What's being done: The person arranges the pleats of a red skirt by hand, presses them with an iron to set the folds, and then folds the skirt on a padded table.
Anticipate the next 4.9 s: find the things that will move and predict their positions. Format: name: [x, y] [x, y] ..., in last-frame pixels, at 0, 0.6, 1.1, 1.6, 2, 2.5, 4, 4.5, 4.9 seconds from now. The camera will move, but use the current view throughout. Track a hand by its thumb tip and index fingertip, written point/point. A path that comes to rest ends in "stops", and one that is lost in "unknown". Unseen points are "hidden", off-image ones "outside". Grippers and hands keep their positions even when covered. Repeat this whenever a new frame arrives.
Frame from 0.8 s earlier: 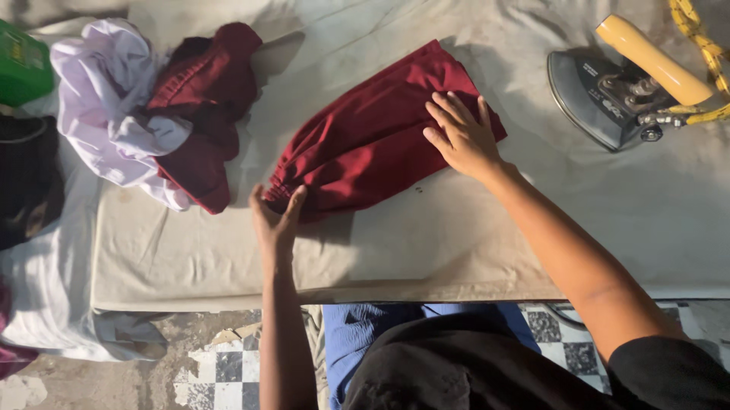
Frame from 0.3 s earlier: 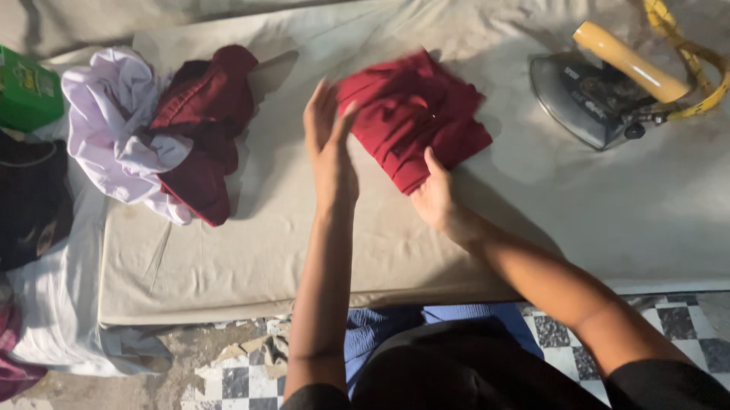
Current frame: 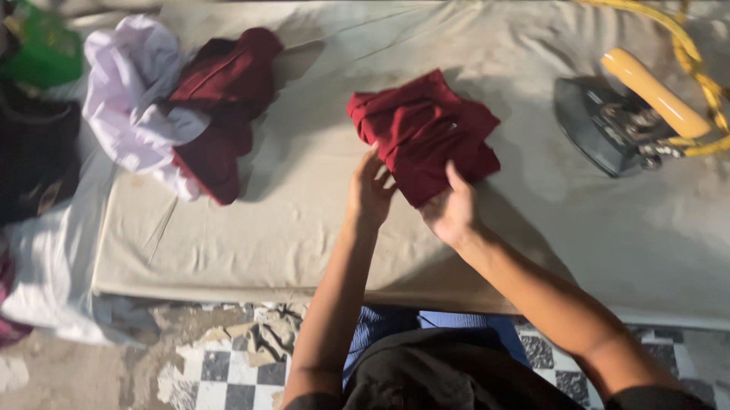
red pleated skirt: [425, 134] [404, 169] [396, 173] [354, 206] [360, 218] [374, 219] [381, 231] [379, 235] [378, 237]
left hand: [370, 153]/[384, 149] [368, 159]/[322, 139] [359, 188]/[346, 163] [202, 357]/[239, 276] [310, 289]/[264, 268] [299, 253]/[281, 240] [309, 301]/[301, 302] [301, 303]/[286, 309] [249, 332]/[291, 300]
right hand: [452, 160]/[422, 156] [478, 146]/[471, 146] [408, 144]/[424, 129] [377, 265]/[355, 249] [394, 140]/[384, 137] [403, 129]/[396, 127] [444, 174]/[438, 152] [426, 160]/[436, 153] [373, 270]/[356, 218]

